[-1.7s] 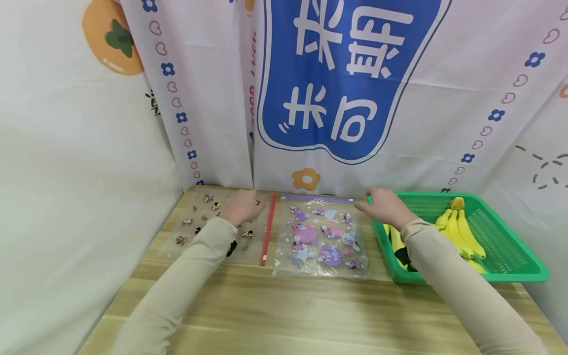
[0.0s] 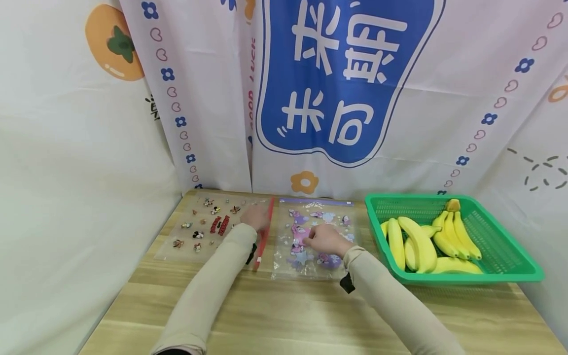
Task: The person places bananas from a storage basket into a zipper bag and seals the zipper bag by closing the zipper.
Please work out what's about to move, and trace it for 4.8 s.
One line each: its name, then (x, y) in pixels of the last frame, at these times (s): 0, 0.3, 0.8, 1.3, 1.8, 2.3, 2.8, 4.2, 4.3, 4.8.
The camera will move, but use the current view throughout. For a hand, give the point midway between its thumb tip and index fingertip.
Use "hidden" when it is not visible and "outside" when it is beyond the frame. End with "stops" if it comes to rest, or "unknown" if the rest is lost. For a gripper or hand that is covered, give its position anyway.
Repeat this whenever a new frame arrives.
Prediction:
clear zipper bag with red zipper: (217, 229) (216, 229) (222, 225) (234, 226) (242, 226) (253, 233) (265, 238) (269, 234) stops
left hand: (258, 221) (253, 213) (258, 212) (269, 207) (278, 204) (284, 202) (292, 204) stops
right hand: (298, 243) (288, 247) (276, 242) (269, 238) (277, 233) (285, 236) (293, 243) (297, 233) stops

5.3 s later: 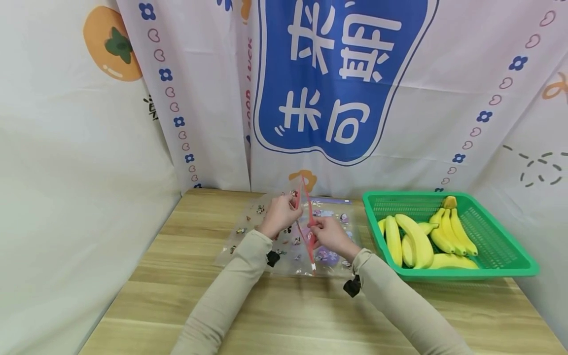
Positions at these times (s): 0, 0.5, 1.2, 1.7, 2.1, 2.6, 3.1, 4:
clear zipper bag with red zipper: (272, 231) (283, 233) (294, 236) (292, 234) (286, 235) (281, 236) (286, 233) (292, 233)
left hand: (292, 209) (288, 207) (295, 204) (284, 201) (273, 198) (265, 196) (278, 199) (288, 204)
right hand: (301, 227) (307, 222) (320, 218) (324, 218) (324, 221) (325, 221) (322, 224) (331, 210)

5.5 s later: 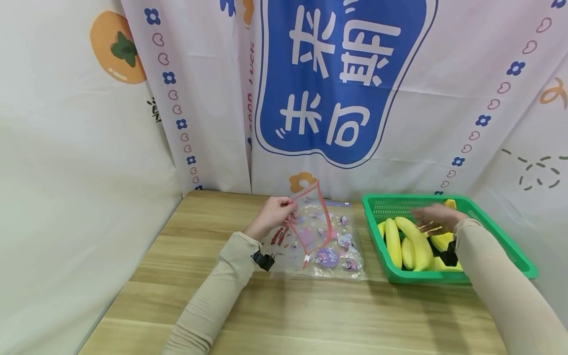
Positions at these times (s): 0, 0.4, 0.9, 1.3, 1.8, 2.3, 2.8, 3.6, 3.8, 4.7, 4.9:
yellow banana: (420, 241) (420, 241) (420, 241) (420, 241) (418, 239) (416, 235) (411, 220) (385, 209) (371, 208) (339, 212) (335, 214)
right hand: (403, 214) (403, 223) (403, 231) (403, 236) (403, 228) (402, 222) (396, 210) (374, 194) (362, 195) (331, 197) (326, 200)

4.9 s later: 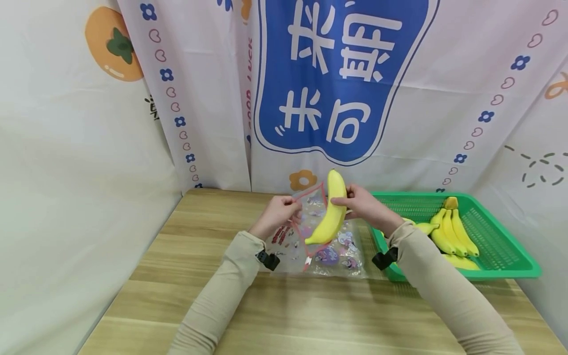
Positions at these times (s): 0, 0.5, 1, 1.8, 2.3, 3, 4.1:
yellow banana: (334, 213) (329, 217) (322, 220) (309, 235) (302, 239) (288, 245) (285, 248)
left hand: (294, 209) (292, 206) (292, 206) (296, 199) (295, 195) (293, 195) (290, 199)
right hand: (326, 198) (320, 203) (316, 210) (312, 227) (308, 230) (305, 228) (375, 193)

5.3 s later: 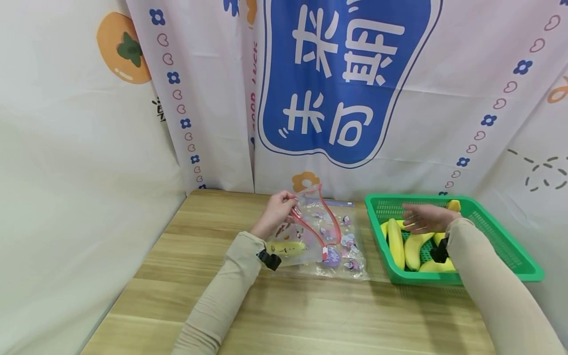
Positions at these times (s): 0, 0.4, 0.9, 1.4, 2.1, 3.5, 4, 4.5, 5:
yellow banana: (396, 245) (396, 245) (396, 245) (401, 247) (398, 241) (396, 220) (392, 211) (380, 212) (352, 214)
right hand: (394, 211) (390, 218) (387, 223) (382, 229) (384, 220) (393, 194) (392, 187) (375, 185) (356, 190)

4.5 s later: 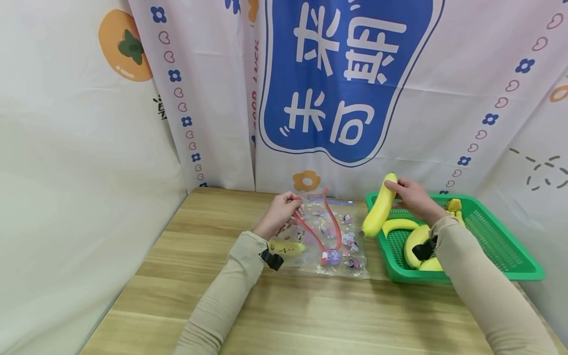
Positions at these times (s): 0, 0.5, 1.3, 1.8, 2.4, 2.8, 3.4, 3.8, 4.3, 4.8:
yellow banana: (382, 208) (357, 214) (333, 221) (321, 225) (312, 228) (305, 231) (298, 233) (292, 233) (286, 236) (285, 236)
right hand: (376, 184) (357, 189) (331, 201) (321, 210) (316, 213) (313, 218) (306, 226) (302, 230) (312, 230) (348, 212)

